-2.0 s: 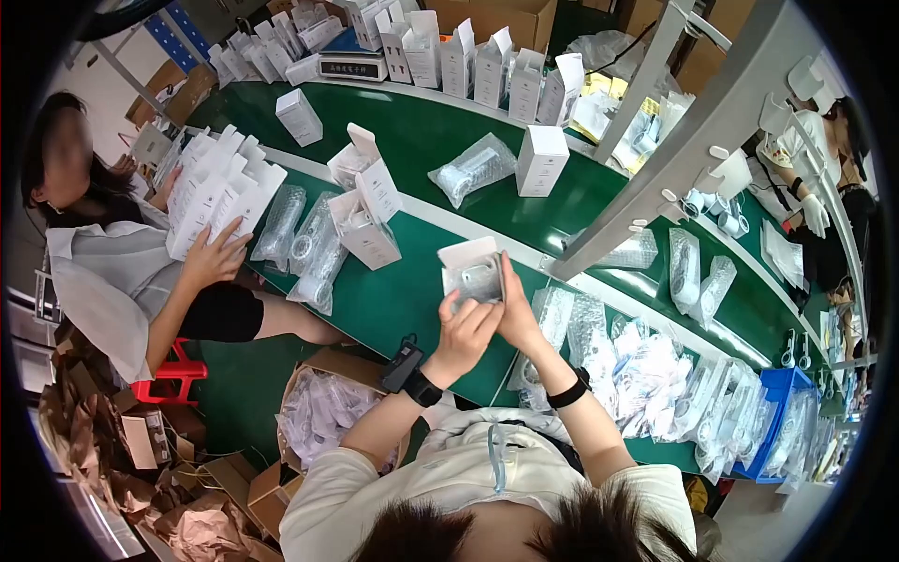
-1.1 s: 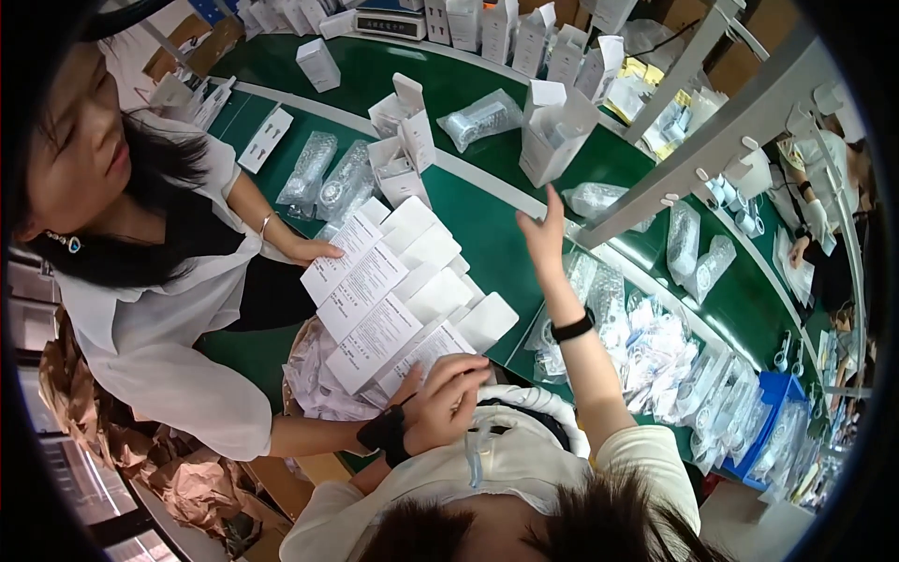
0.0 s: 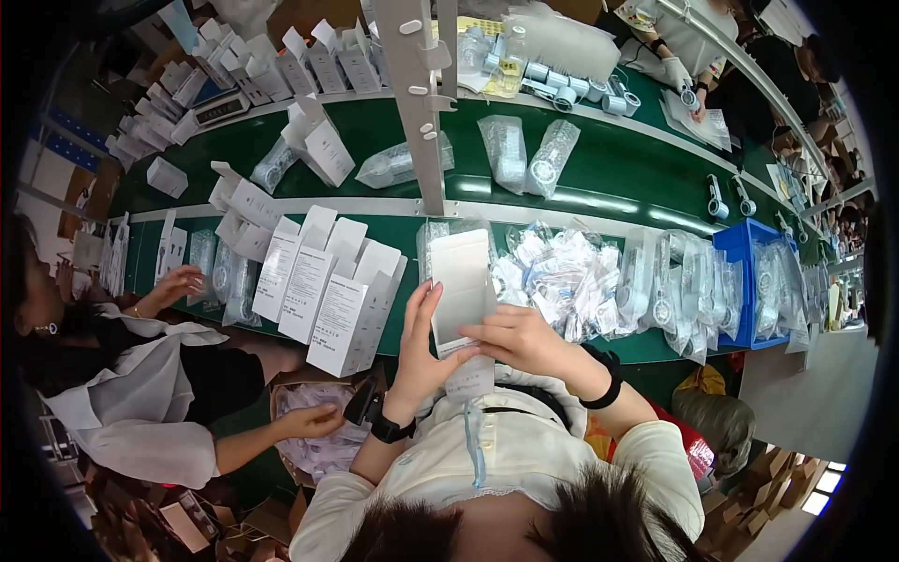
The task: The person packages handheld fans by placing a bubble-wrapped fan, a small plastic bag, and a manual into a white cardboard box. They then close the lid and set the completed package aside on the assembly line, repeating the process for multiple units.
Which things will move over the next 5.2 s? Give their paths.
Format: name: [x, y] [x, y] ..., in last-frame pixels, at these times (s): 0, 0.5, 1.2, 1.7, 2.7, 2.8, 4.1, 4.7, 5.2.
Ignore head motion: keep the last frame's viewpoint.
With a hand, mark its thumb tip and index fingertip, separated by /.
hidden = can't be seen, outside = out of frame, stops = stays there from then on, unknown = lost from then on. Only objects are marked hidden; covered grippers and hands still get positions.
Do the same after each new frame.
white cardboard box: [462, 295] [427, 269] [439, 289] [430, 291] [446, 287] [444, 289] [461, 277] [499, 113] [346, 118]
white cardboard box: [341, 323] [341, 323] [341, 323] [341, 323] [341, 323] [341, 323] [341, 323] [342, 317] [439, 292]
bubble-wrapped fan: [552, 155] [533, 170] [453, 202] [435, 288] [445, 292] [444, 295] [453, 289] hidden hidden
small plastic accessory bag: hidden hidden hidden hidden [540, 236] [534, 243] [465, 287] hidden hidden
left hand: [472, 345]/[432, 288] [441, 305]/[406, 262] [452, 289]/[401, 261] [453, 328]/[401, 298] [438, 304]/[434, 294] [436, 303]/[431, 294] [440, 282]/[428, 256] [366, 333]/[348, 287] [427, 340]/[371, 283]
right hand: [485, 340]/[474, 323] [532, 154]/[562, 144] [481, 216]/[505, 162] [520, 231]/[515, 211] [549, 240]/[556, 222] [539, 250]/[549, 232] [470, 323]/[486, 242] [489, 142]/[527, 111] [449, 335]/[447, 266]

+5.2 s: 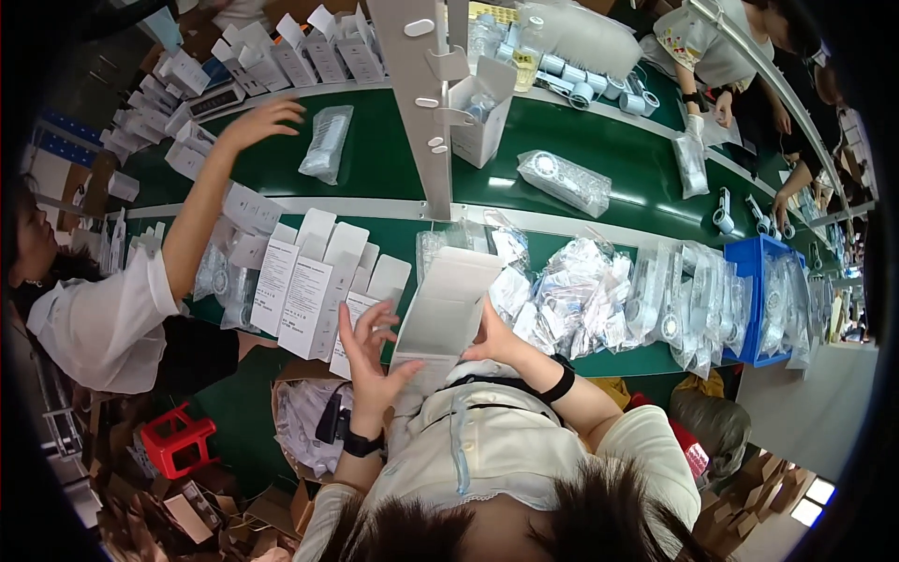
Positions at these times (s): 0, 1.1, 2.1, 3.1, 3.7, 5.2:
white cardboard box: [442, 309] [454, 270] [392, 295] [395, 293] [604, 132] [472, 152]
white cardboard box: [372, 309] [372, 309] [372, 309] hidden [383, 294] [385, 273]
bubble-wrapped fan: [648, 292] [684, 267] [408, 304] [408, 287] hidden hidden
small plastic accessory bag: hidden [513, 247] [508, 246] [414, 313] hidden hidden
left hand: [429, 362]/[371, 301] [460, 317]/[415, 280] [411, 318]/[384, 296] [395, 288]/[387, 286] [379, 333]/[370, 296] [408, 307]/[365, 283]
right hand: [453, 355]/[451, 277] [715, 253]/[728, 228] [513, 240]/[508, 221] [446, 334]/[434, 288] [579, 148]/[622, 131] [471, 247]/[494, 218]

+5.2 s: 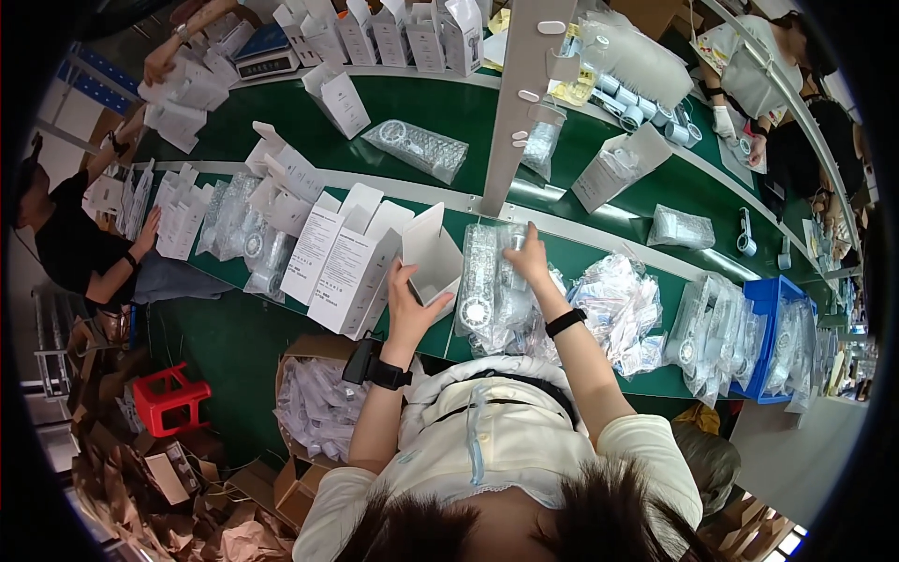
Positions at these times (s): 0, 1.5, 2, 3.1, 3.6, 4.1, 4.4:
white cardboard box: [430, 260] [415, 286] [403, 278] [579, 236] [563, 121] hidden hidden
white cardboard box: [341, 278] [341, 278] [341, 278] [341, 278] [362, 270] [417, 284] [425, 281]
bubble-wrapped fan: [514, 285] [422, 284] hidden hidden hidden hidden hidden
bubble-wrapped fan: [478, 281] [478, 281] [478, 281] [478, 281] [478, 281] [476, 290] [493, 291]
small plastic accessory bag: hidden [476, 289] [413, 284] hidden hidden hidden hidden
left hand: [445, 297]/[407, 267] [409, 298]/[402, 295] [398, 290]/[391, 288] [464, 264]/[442, 225] [384, 305]/[342, 255] [445, 308]/[412, 270] [442, 292]/[420, 255]
right hand: [508, 248]/[532, 223] [503, 287]/[501, 275] [425, 319]/[420, 308] [584, 287]/[599, 236] [554, 132]/[588, 113] [465, 278]/[490, 232] [497, 271]/[522, 225]

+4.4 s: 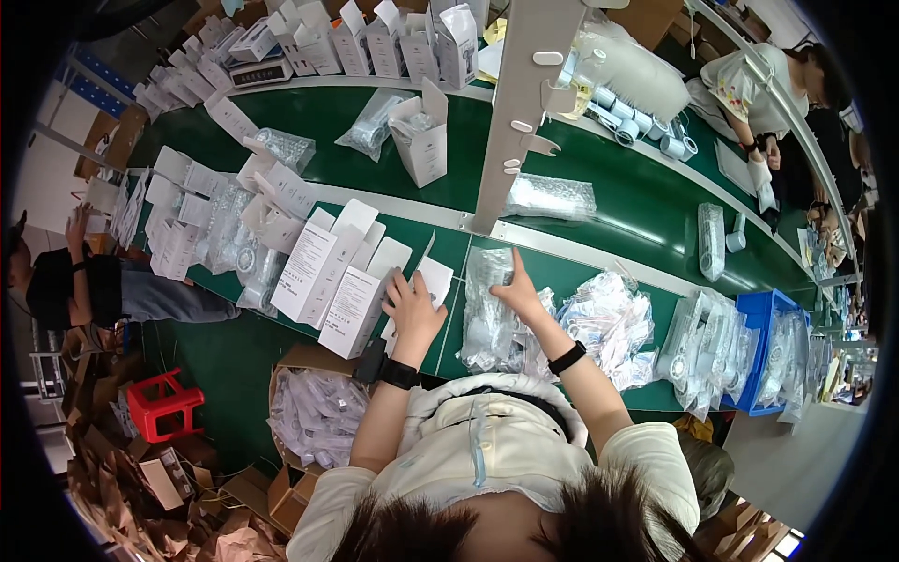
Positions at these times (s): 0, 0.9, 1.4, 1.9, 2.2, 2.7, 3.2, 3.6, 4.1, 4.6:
white cardboard box: [419, 298] [452, 269] [406, 286] [408, 287] [416, 301] [408, 293] [432, 321] [589, 194] [457, 136] [457, 136]
white cardboard box: [354, 306] [354, 306] [354, 306] [354, 306] [354, 306] [354, 306] [354, 306] [354, 306] [442, 293] [448, 316]
bubble-wrapped fan: [551, 197] [590, 249] [438, 283] [428, 303] [427, 305] [420, 296] hidden hidden hidden hidden
bubble-wrapped fan: [487, 309] [513, 276] [513, 276] [513, 276] [513, 276] [513, 276] [513, 276] [513, 276] [513, 276] [537, 263]
small plastic accessory bag: hidden [482, 352] [482, 352] [482, 352] [480, 352] [430, 326] [448, 321] hidden hidden hidden
left hand: [436, 309]/[415, 271] [455, 307]/[433, 281] [433, 318]/[399, 303] [440, 322]/[406, 304] [429, 322]/[405, 298] [409, 300]/[402, 296] [426, 311]/[423, 308] [327, 294]/[294, 253] [448, 338]/[411, 292] [463, 307]/[446, 262]
right hand: [492, 288]/[518, 242] [611, 252]/[616, 221] [446, 262]/[467, 243] [429, 305]/[432, 281] [480, 352]/[472, 340] [451, 318]/[446, 297] [461, 341]/[470, 279] [589, 220]/[608, 193] [530, 218]/[565, 189] [546, 247]/[566, 222]

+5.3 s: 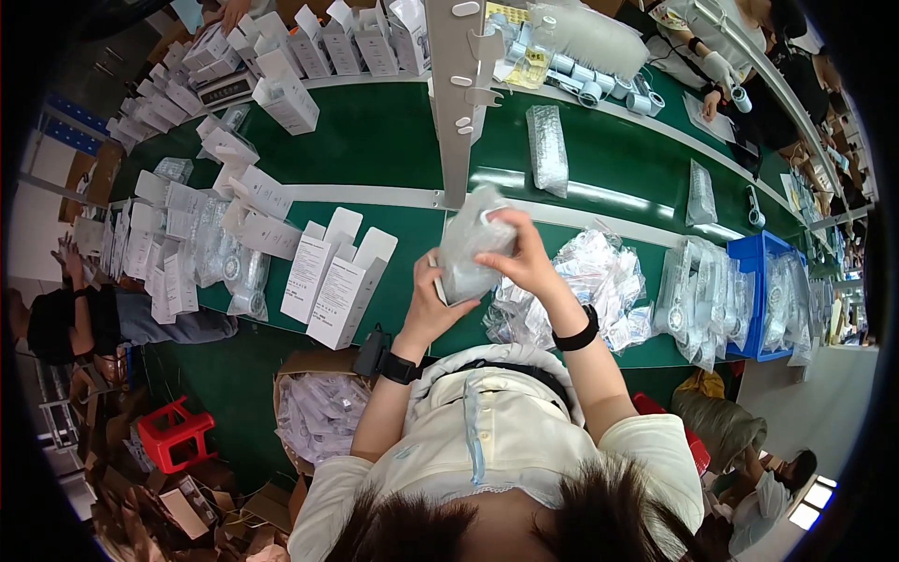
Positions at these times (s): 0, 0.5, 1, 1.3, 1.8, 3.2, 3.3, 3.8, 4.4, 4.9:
white cardboard box: [449, 285] [437, 255] [435, 254] [429, 247] [460, 234] [578, 117] [578, 117] [578, 117] [578, 117] [539, 185]
white cardboard box: [341, 298] [341, 298] [341, 298] [341, 298] [351, 285] [439, 237] [443, 234] [461, 273] [461, 261] [400, 258]
bubble-wrapped fan: [473, 246] [439, 263] [433, 258] hidden hidden hidden hidden hidden hidden hidden
bubble-wrapped fan: [548, 149] [548, 149] [548, 149] [548, 149] [548, 149] [521, 153] [528, 154] [528, 181] [502, 200] [410, 256]
small plastic accessory bag: hidden [506, 285] [450, 268] [428, 257] [463, 238] hidden hidden hidden hidden hidden
left hand: [474, 298]/[432, 259] [439, 285]/[417, 261] [420, 259]/[413, 256] [413, 258]/[410, 255] [370, 306]/[356, 267] [451, 288]/[432, 240] [453, 283]/[432, 238] [471, 282]/[435, 244] [470, 283]/[429, 244] [423, 290]/[376, 270]
right hand: [481, 248]/[496, 206] [513, 287]/[509, 268] [476, 276]/[467, 266] [441, 309]/[429, 287] [461, 275]/[490, 204] [553, 180]/[599, 148] [558, 183]/[606, 155] [522, 203]/[570, 185] [496, 248]/[486, 214] [567, 219]/[566, 178]

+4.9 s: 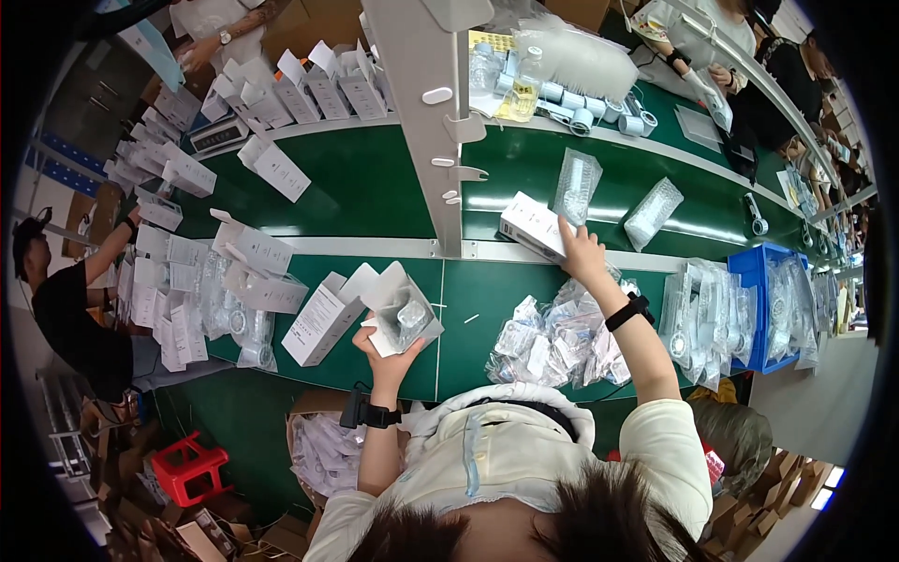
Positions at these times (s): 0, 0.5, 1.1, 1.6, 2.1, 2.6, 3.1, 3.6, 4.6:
white cardboard box: [534, 228] [499, 223] [390, 211] stops
white cardboard box: [400, 312] [407, 310] [424, 314] [417, 319] [407, 321] [481, 317] [522, 124] [528, 137] [551, 193]
bubble-wrapped fan: [409, 318] [419, 316] [434, 317] [421, 324] hidden hidden hidden hidden hidden
bubble-wrapped fan: [576, 185] [576, 185] [576, 185] [576, 185] [576, 185] [576, 185] [466, 184] [417, 186] [501, 302]
bubble-wrapped fan: [652, 214] [652, 214] [652, 214] [652, 214] [652, 214] [652, 214] [652, 214] [526, 183] [740, 464]
small plastic accessory bag: hidden hidden [520, 329] [473, 323] [417, 331] [486, 327] hidden hidden hidden
left hand: [425, 339]/[378, 324] [436, 339]/[387, 326] [445, 337]/[400, 325] [416, 322]/[410, 316] [407, 316]/[400, 313] [459, 312]/[456, 304] [425, 207]/[415, 194] [421, 197]/[409, 189] [498, 278]/[490, 257]
right hand: [565, 255]/[562, 214] [475, 160]/[470, 152] [526, 313]/[523, 289] [501, 319]/[492, 302] [436, 353]/[441, 338] [501, 339]/[508, 267] [510, 140]/[553, 122] [500, 196]/[515, 171] [571, 341]/[622, 304]

